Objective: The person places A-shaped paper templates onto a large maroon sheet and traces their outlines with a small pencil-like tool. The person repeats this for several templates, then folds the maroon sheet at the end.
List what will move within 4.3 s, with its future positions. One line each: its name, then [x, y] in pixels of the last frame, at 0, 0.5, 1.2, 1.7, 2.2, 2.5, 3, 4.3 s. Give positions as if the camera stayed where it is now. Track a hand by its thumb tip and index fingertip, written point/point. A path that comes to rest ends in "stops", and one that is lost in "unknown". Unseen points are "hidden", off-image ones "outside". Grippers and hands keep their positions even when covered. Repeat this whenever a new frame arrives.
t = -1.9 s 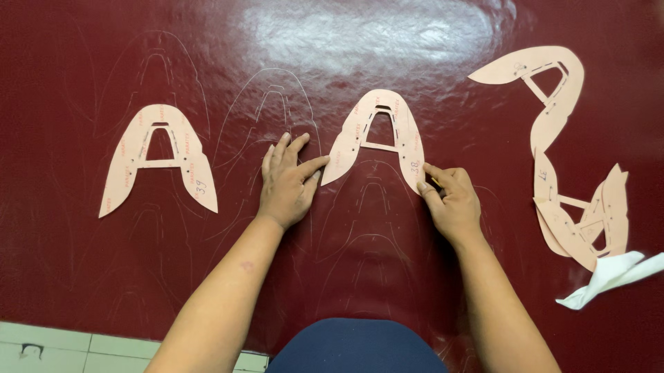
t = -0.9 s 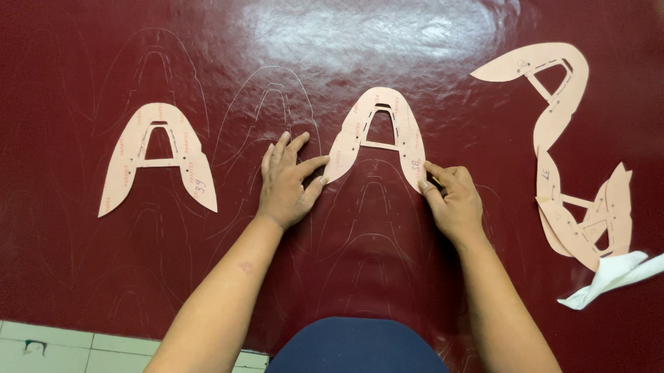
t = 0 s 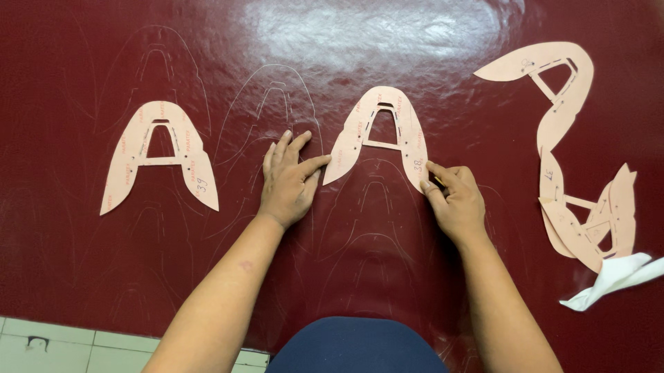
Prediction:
pink A-shaped paper template marked 38: [382, 144] [376, 135] [374, 128] [373, 125] [371, 119] [370, 115] [359, 143] [359, 143]
thin gold tracing pen: [440, 181] [432, 168] [430, 158] [427, 154] [424, 146] [420, 141] [392, 164] hidden
left hand: [318, 174]/[328, 159] [320, 167]/[322, 148] [318, 156]/[321, 136] [316, 153]/[317, 134] [315, 144]/[320, 127] [324, 147]/[325, 146] [373, 190]/[378, 154] [377, 194]/[377, 158]
right hand: [424, 185]/[428, 167] [416, 172]/[420, 154] [414, 162]/[418, 143] [412, 159]/[415, 140] [408, 150]/[412, 131] [406, 144]/[410, 127] [382, 169]/[387, 151] [304, 113]/[310, 111]

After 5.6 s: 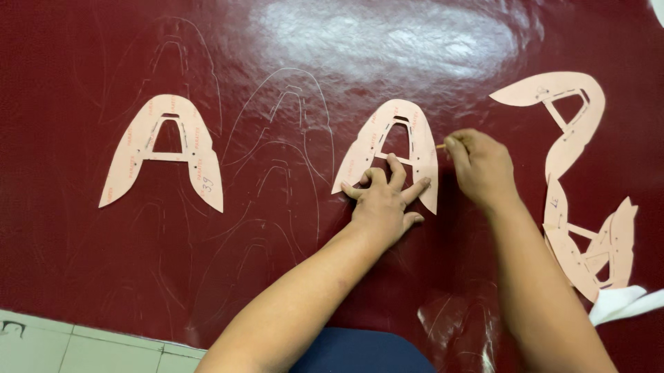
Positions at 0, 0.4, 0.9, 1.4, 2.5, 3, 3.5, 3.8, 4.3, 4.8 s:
thin gold tracing pen: [443, 146] [452, 164] [452, 169] [458, 218] [447, 200] [442, 175] [443, 171] [433, 169] [422, 126] [402, 158]
left hand: [421, 221]/[429, 182] [425, 227]/[433, 187] [425, 230]/[433, 189] [428, 229]/[439, 185] [419, 228]/[409, 169] [417, 228]/[405, 174] [418, 228]/[412, 171] [417, 228]/[411, 174] stops
right hand: [450, 139]/[451, 138] [460, 160]/[460, 160] [461, 166]/[460, 165] [467, 217]/[465, 214] [447, 200]/[445, 196] [441, 175]/[441, 170] [444, 172]/[441, 169] [435, 165]/[437, 164] [419, 123]/[424, 119] [403, 156]/[401, 154]

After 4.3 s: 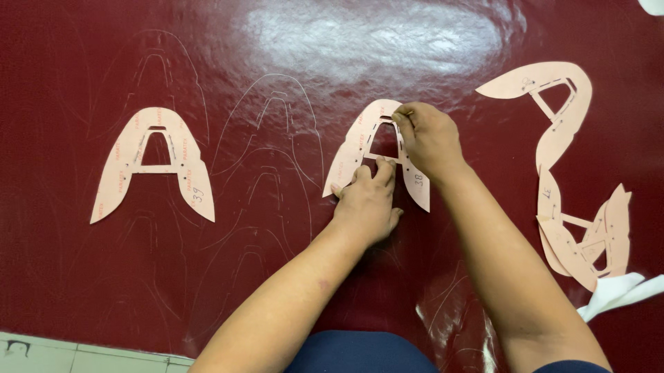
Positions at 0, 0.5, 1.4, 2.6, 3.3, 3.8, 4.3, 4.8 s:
thin gold tracing pen: [397, 117] [379, 150] [418, 147] [376, 166] [343, 202] [427, 174] [427, 163] [417, 149]
left hand: [400, 219]/[386, 170] [402, 217]/[391, 169] [401, 220]/[383, 176] [338, 175]/[348, 162] [338, 174]/[347, 162] [362, 179]/[384, 166] stops
right hand: [394, 114]/[399, 110] [380, 147]/[378, 146] [417, 157]/[415, 143] [382, 170]/[379, 166] [350, 205]/[344, 199] [434, 171]/[429, 170] [431, 162]/[428, 159] [420, 146]/[419, 142]

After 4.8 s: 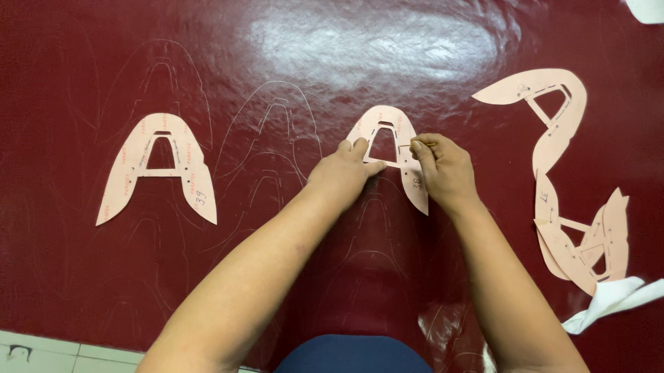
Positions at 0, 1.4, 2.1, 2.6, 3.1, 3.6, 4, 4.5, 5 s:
pink A-shaped paper template marked 38: [383, 162] [383, 162] [383, 162] [383, 162] [383, 162] [383, 162] [383, 162] [379, 175] [380, 186]
thin gold tracing pen: [413, 146] [405, 123] [386, 121] [382, 129] [374, 143] [367, 153] [362, 164] [444, 211] hidden
left hand: [359, 177]/[384, 167] [369, 175]/[382, 168] [353, 174]/[375, 162] [352, 164]/[356, 161] [353, 159]/[358, 151] [343, 168]/[355, 155] [342, 167]/[356, 153] [332, 218]/[320, 193] [310, 267]/[298, 235]
right hand: [415, 143]/[415, 139] [404, 114]/[406, 115] [382, 109]/[386, 107] [376, 123]/[379, 122] [373, 143]/[375, 140] [369, 150]/[371, 147] [360, 163]/[363, 158] [418, 216]/[442, 190] [423, 213]/[439, 208]

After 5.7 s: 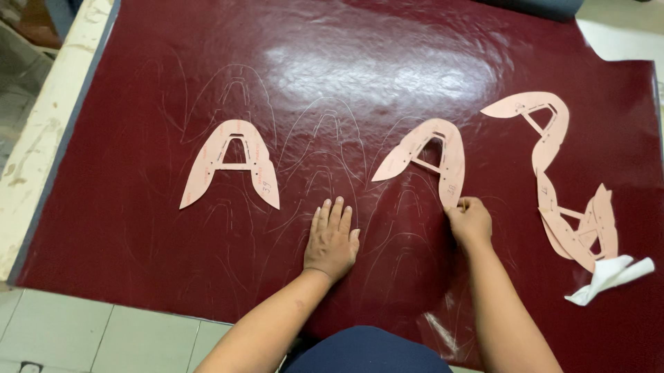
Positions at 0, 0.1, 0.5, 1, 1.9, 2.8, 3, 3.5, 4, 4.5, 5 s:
pink A-shaped paper template marked 38: [425, 165] [432, 171] [509, 206] [498, 203] [473, 203] [464, 207] stops
thin gold tracing pen: hidden hidden hidden hidden [541, 242] [461, 105] [459, 105] [457, 108] [404, 98] [373, 82] [382, 82]
left hand: [359, 230]/[348, 204] [358, 230]/[347, 203] [352, 231]/[342, 203] [354, 234]/[344, 205] [379, 228]/[369, 202] [378, 216]/[367, 194] stops
right hand: [445, 205]/[456, 202] [447, 213]/[453, 212] [530, 253]/[532, 246] [540, 258]/[535, 253] [533, 246]/[525, 237] [448, 102]/[451, 100] [450, 103]/[453, 100] [448, 109]/[449, 105] [395, 100]/[397, 97] [362, 81]/[363, 79] [370, 81]/[372, 82]

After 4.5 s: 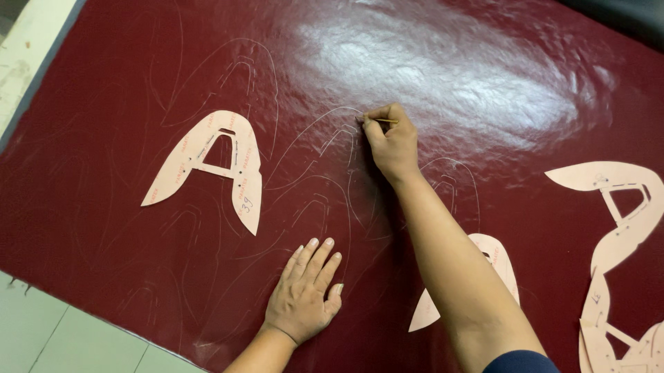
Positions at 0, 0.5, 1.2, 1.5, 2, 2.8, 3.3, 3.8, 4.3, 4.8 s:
pink A-shaped paper template marked 38: [462, 285] [462, 285] [462, 285] [462, 285] [462, 285] [364, 264] [363, 265] [362, 261] [363, 263] [370, 260]
thin gold tracing pen: [380, 120] [392, 123] hidden hidden hidden outside outside outside outside outside
stack of pink A-shaped paper templates: hidden hidden [615, 352] [611, 356] outside outside stops
left hand: [341, 287]/[337, 253] [340, 288]/[337, 254] [338, 297]/[335, 263] [344, 305]/[340, 271] [382, 321]/[373, 287] [360, 364]/[357, 324] [355, 371]/[353, 330] [351, 364]/[348, 323] stops
right hand: [366, 115]/[368, 112] [377, 117]/[380, 118] [576, 361]/[607, 357] outside outside outside outside outside outside outside

